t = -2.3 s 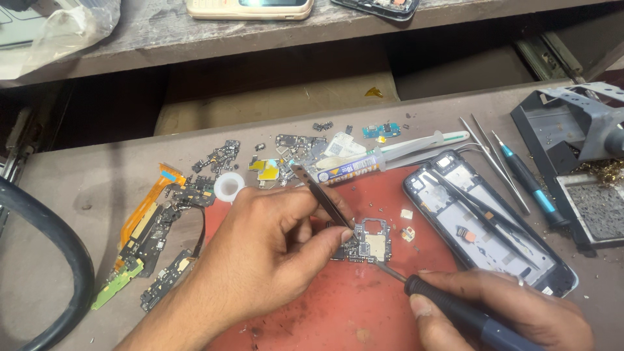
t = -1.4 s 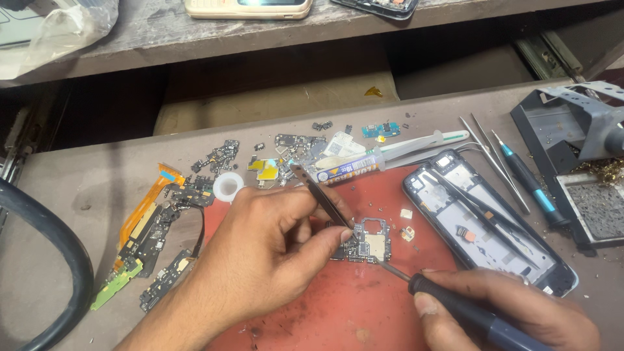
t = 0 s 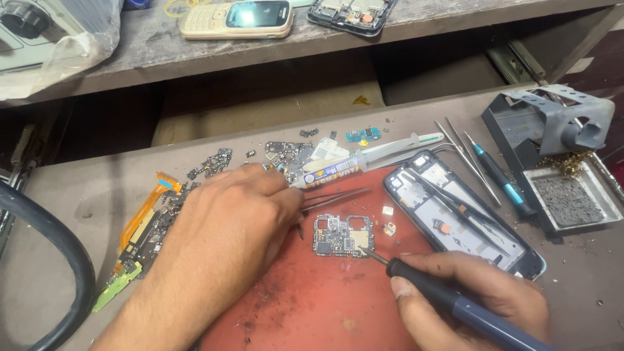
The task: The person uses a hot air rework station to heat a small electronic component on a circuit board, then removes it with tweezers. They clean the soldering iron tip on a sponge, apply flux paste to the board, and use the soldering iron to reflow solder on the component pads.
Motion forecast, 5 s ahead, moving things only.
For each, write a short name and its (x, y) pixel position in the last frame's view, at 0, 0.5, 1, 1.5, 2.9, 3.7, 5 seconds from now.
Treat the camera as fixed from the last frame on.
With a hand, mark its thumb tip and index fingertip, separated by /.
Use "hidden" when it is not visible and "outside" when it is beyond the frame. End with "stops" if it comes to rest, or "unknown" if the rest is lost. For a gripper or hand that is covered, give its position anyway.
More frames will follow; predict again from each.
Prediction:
black tweezers: (327, 199) (341, 196) (341, 196) (341, 196) (341, 196) (341, 196) (332, 193)
flux paste syringe: (353, 167) (373, 159) (369, 104) (289, 139) (316, 172) (290, 154) (360, 169)
left hand: (284, 224)/(285, 215) (346, 170)/(345, 164) (350, 129)/(355, 90) (299, 160)/(205, 19) (326, 197)/(271, 85) (299, 175)/(223, 52) (311, 208)/(309, 201)

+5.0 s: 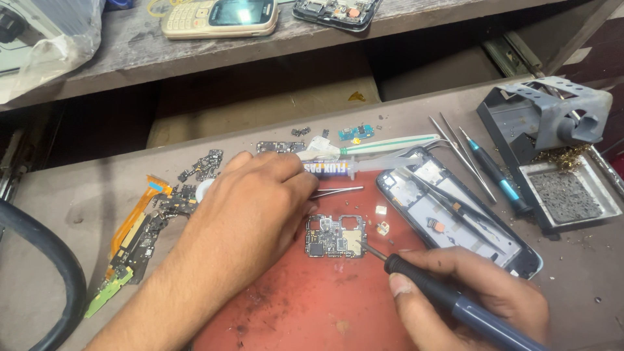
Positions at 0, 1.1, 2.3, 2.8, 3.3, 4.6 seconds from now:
blue-handled soldering iron: (456, 307) (472, 312) (470, 312) (470, 317) stops
black tweezers: (324, 193) (336, 212) (303, 126) (351, 82) (359, 84) (304, 79)
phone motherboard with cream patch: (335, 237) (348, 239) (326, 219) stops
left hand: (302, 209)/(300, 203) (331, 233)/(323, 224) (312, 158)/(312, 139) (356, 93)/(344, 82) (363, 118)/(351, 111) (356, 136)/(339, 113)
right hand: (404, 283)/(410, 266) (416, 284)/(423, 275) (417, 288)/(421, 276) stops

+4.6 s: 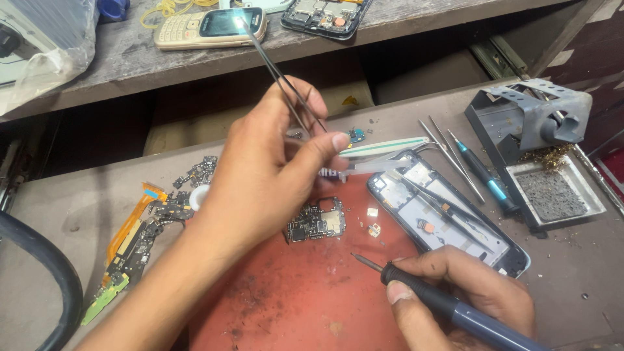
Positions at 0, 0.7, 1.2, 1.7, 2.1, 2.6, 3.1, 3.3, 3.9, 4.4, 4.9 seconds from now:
blue-handled soldering iron: (456, 314) (455, 315) (456, 314) (442, 298) (430, 286) (423, 282) stops
black tweezers: (286, 86) (258, 188) (272, 198) (274, 202) stops
left hand: (339, 139)/(322, 117) (293, 204)/(295, 202) (293, 218)/(292, 221) (292, 217)/(292, 217) stops
right hand: (403, 288)/(407, 278) (403, 287)/(407, 273) (404, 288)/(407, 273) (389, 278)/(389, 259) (377, 273)/(382, 252) (371, 268)/(380, 248) stops

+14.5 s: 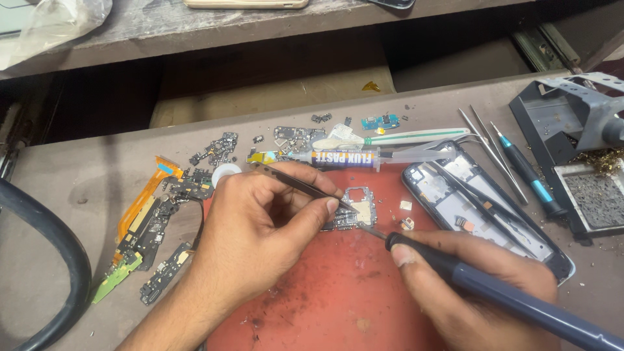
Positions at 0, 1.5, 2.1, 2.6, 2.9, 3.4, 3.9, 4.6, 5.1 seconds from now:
blue-handled soldering iron: (459, 275) (461, 276) (458, 275) (457, 277) (461, 277) (459, 278) (463, 276) (479, 282) outside
black tweezers: (306, 187) (306, 187) (305, 187) (306, 187) (307, 187) (307, 187) (306, 187) (304, 184) (363, 140)
left hand: (326, 205)/(328, 200) (325, 205)/(328, 199) (327, 204)/(327, 200) (326, 206)/(328, 199) (325, 204)/(328, 199) (326, 206)/(328, 198) (326, 206)/(328, 198) (325, 205)/(328, 196) (395, 173)/(400, 161)
right hand: (407, 259)/(412, 238) (410, 257)/(415, 237) (405, 259)/(411, 238) (404, 261)/(410, 240) (408, 259)/(413, 239) (407, 261)/(412, 241) (409, 259)/(416, 240) (422, 260)/(422, 237) outside

